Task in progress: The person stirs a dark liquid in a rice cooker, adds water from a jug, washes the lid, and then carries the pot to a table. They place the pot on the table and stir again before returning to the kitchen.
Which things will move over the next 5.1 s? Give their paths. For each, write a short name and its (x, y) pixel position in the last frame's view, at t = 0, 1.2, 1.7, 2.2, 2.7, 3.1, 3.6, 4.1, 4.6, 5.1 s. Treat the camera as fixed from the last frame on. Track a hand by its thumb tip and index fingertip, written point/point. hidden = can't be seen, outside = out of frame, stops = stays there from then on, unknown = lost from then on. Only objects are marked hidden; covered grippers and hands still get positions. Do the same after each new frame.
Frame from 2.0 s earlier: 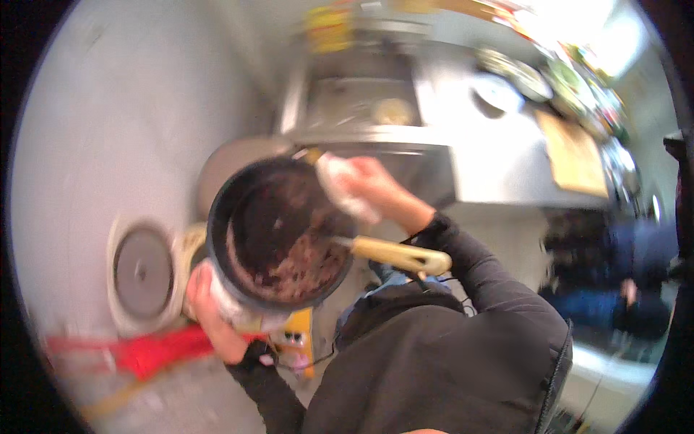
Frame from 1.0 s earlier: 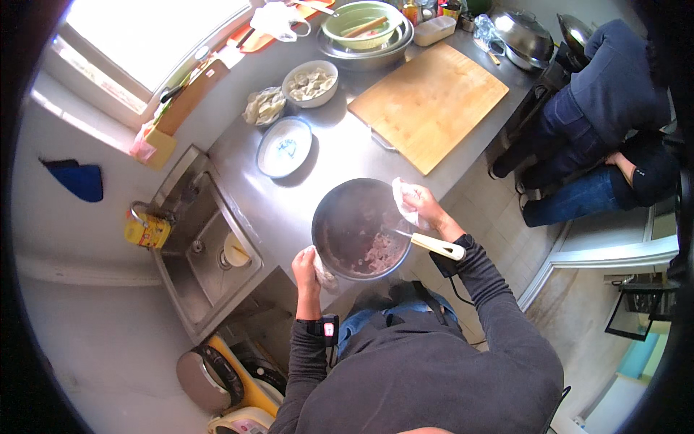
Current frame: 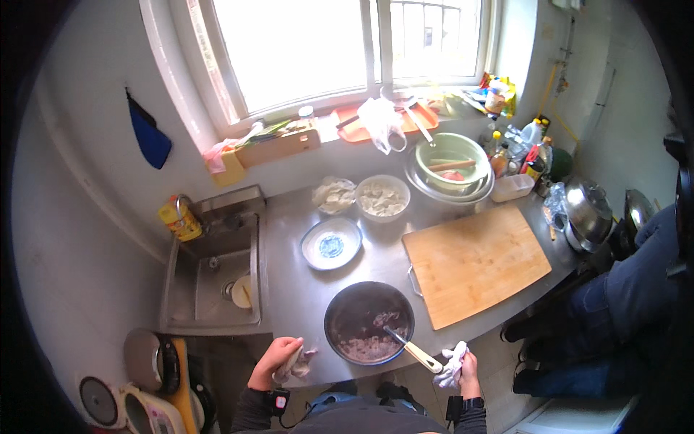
metal ladle with cream handle: (407, 345) (381, 344) (396, 356) (393, 333) (399, 332) (405, 343) (395, 348) (399, 341) (402, 347) (397, 347)
grayish-pink cloth: (295, 365) (312, 354) stops
white-pink cloth: (451, 366) (418, 307) stops
left hand: (299, 340)/(302, 351) (311, 349)/(309, 336) (301, 346)/(298, 337) (310, 343)/(305, 330) (306, 344)/(299, 330) (302, 346)/(294, 332) (308, 349)/(301, 335) (307, 353)/(303, 340) (308, 354)/(303, 342) (319, 365)/(324, 342)
right hand: (462, 349)/(454, 348) (388, 355)/(385, 345) (415, 382)/(399, 373) (410, 354)/(400, 348) (414, 348)/(404, 341) (417, 340)/(416, 336) (404, 364)/(406, 354) (410, 366)/(400, 359) (411, 364)/(411, 355) (409, 387)/(398, 381)

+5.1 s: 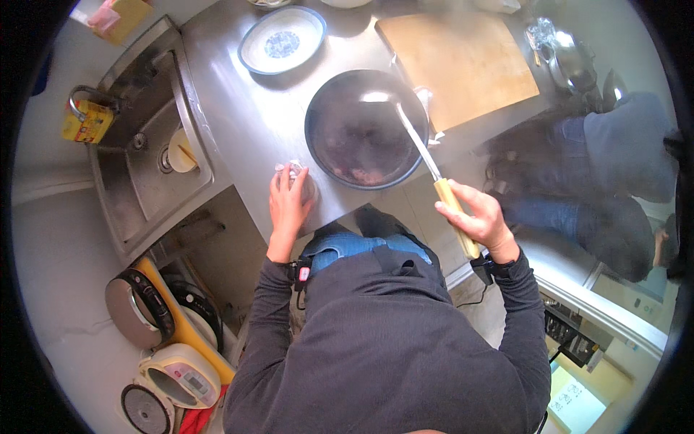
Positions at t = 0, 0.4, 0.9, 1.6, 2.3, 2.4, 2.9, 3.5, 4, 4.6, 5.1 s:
metal ladle with cream handle: (425, 155) (446, 152) (454, 156) (405, 141) (398, 148) (400, 145) (393, 137) (409, 140) (429, 137) (414, 138) (407, 149)
right hand: (450, 211)/(441, 204) (469, 206)/(467, 195) (474, 210)/(473, 198) (423, 166)/(428, 152) (415, 167)/(421, 154) (416, 163)/(424, 150) (406, 147)/(413, 137) (439, 147)/(441, 136) (454, 153)/(456, 142) (436, 152)/(436, 140) (431, 163)/(432, 154)

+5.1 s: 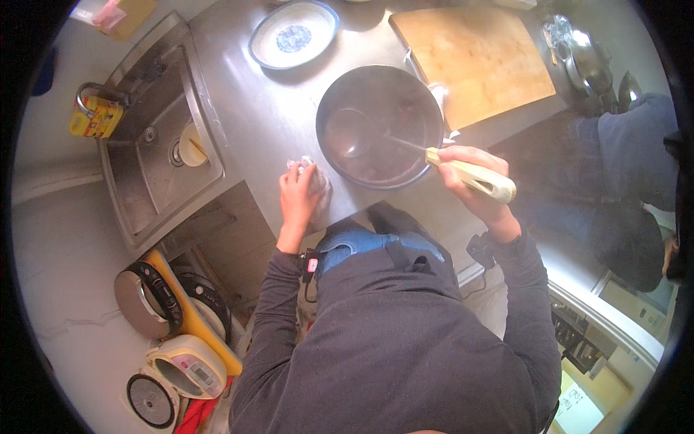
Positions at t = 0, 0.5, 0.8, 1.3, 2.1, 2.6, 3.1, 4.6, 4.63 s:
metal ladle with cream handle: (421, 151) (449, 150) (454, 157) (443, 162) (427, 160) (440, 161) (459, 126) (166, 157) (172, 152)
grayish-pink cloth: (316, 184) (316, 184) (316, 184) (316, 184) (310, 192) (309, 197) (281, 228) (200, 288) (200, 283)
right hand: (445, 166)/(446, 156) (477, 170)/(477, 158) (481, 175)/(482, 162) (466, 181)/(468, 168) (452, 178)/(452, 166) (465, 176)/(462, 166) (497, 126)/(494, 113) (177, 171)/(175, 164) (187, 161)/(188, 152)

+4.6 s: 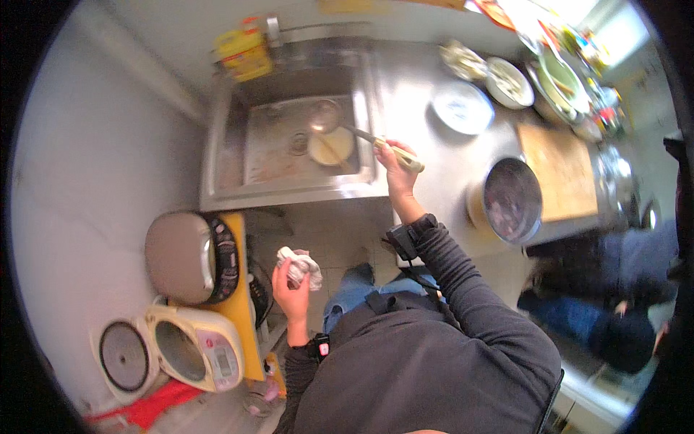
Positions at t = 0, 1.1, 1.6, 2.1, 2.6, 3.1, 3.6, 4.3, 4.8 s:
metal ladle with cream handle: (369, 137) (557, 214) (554, 216) (561, 211) (565, 214) (544, 220) (559, 213) (566, 204) (566, 204)
grayish-pink cloth: (300, 268) (426, 218) (435, 212) (440, 190) (456, 186) (463, 182) (460, 183) (460, 182) (460, 201)
white-pink cloth: (541, 196) (541, 196) (541, 196) (541, 196) (541, 196) (541, 196) (541, 196) (531, 196) (545, 244)
left hand: (305, 276)/(288, 262) (422, 215)/(427, 206) (440, 201)/(445, 195) (434, 175)/(446, 172) (454, 164)/(462, 167) (471, 171)/(470, 170) (468, 172)/(467, 170) (469, 171)/(466, 171) (465, 186)/(463, 186)
right hand: (382, 152)/(383, 146) (551, 242)/(553, 233) (559, 221)/(557, 218) (561, 232)/(563, 227) (560, 238)/(561, 231) (549, 225)/(547, 220) (555, 234)/(557, 229) (522, 222)/(525, 211) (547, 243)/(549, 237)

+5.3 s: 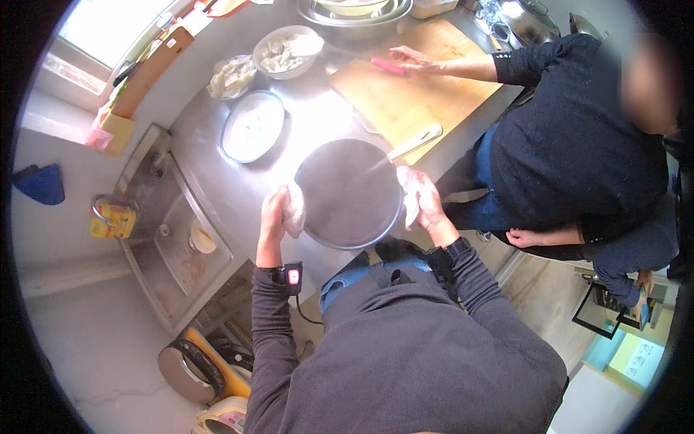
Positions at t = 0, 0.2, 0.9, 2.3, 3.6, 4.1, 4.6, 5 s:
dark rice cooker inner pot: (348, 194) (348, 194) (352, 196) (425, 216) (574, 313) (595, 333) (611, 348) (616, 351)
grayish-pink cloth: (293, 209) (293, 211) (300, 210) (379, 201) (590, 285) (609, 311) (623, 330) (625, 336)
white-pink cloth: (411, 194) (408, 193) (407, 200) (481, 244) (575, 347) (593, 359) (610, 366) (617, 366)
left hand: (280, 190)/(290, 189) (287, 192)/(292, 190) (291, 184)/(297, 187) (386, 180)/(386, 184) (595, 286)/(593, 287) (611, 311)/(611, 311) (624, 332)/(623, 332) (627, 337)/(626, 337)
right hand: (424, 171)/(409, 169) (407, 180)/(400, 174) (414, 178)/(403, 178) (483, 228)/(478, 228) (579, 346)/(575, 343) (595, 358)/(592, 356) (610, 367)/(608, 366) (617, 366)/(616, 365)

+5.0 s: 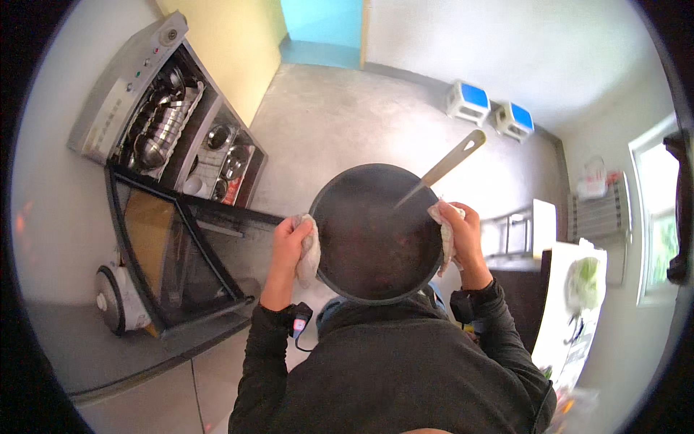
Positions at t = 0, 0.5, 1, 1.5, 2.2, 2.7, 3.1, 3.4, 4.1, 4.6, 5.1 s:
dark rice cooker inner pot: (377, 233) (323, 37) (305, 4) (312, 17) (313, 10) (312, 11) (319, 12) outside outside outside outside
grayish-pink cloth: (308, 250) (286, 55) (280, 16) (291, 28) (302, 22) (304, 21) (314, 23) (319, 4) (343, 1) (356, 5) (364, 5)
white-pink cloth: (445, 231) (362, 30) outside (334, 10) outside (327, 0) (331, 2) outside outside outside outside
left hand: (306, 220)/(309, 225) (282, 44)/(284, 47) (279, 11)/(280, 13) (288, 24)/(289, 26) (293, 20)/(295, 21) (296, 19)/(299, 22) (303, 21)/(305, 22) (308, 2)/(311, 3) (330, 0)/(333, 1) (346, 7)/(347, 7) (357, 8)/(357, 9)
right hand: (441, 204)/(435, 210) (356, 19)/(354, 26) outside (330, 5)/(329, 9) outside outside/(319, 2) outside/(321, 2) outside outside outside outside

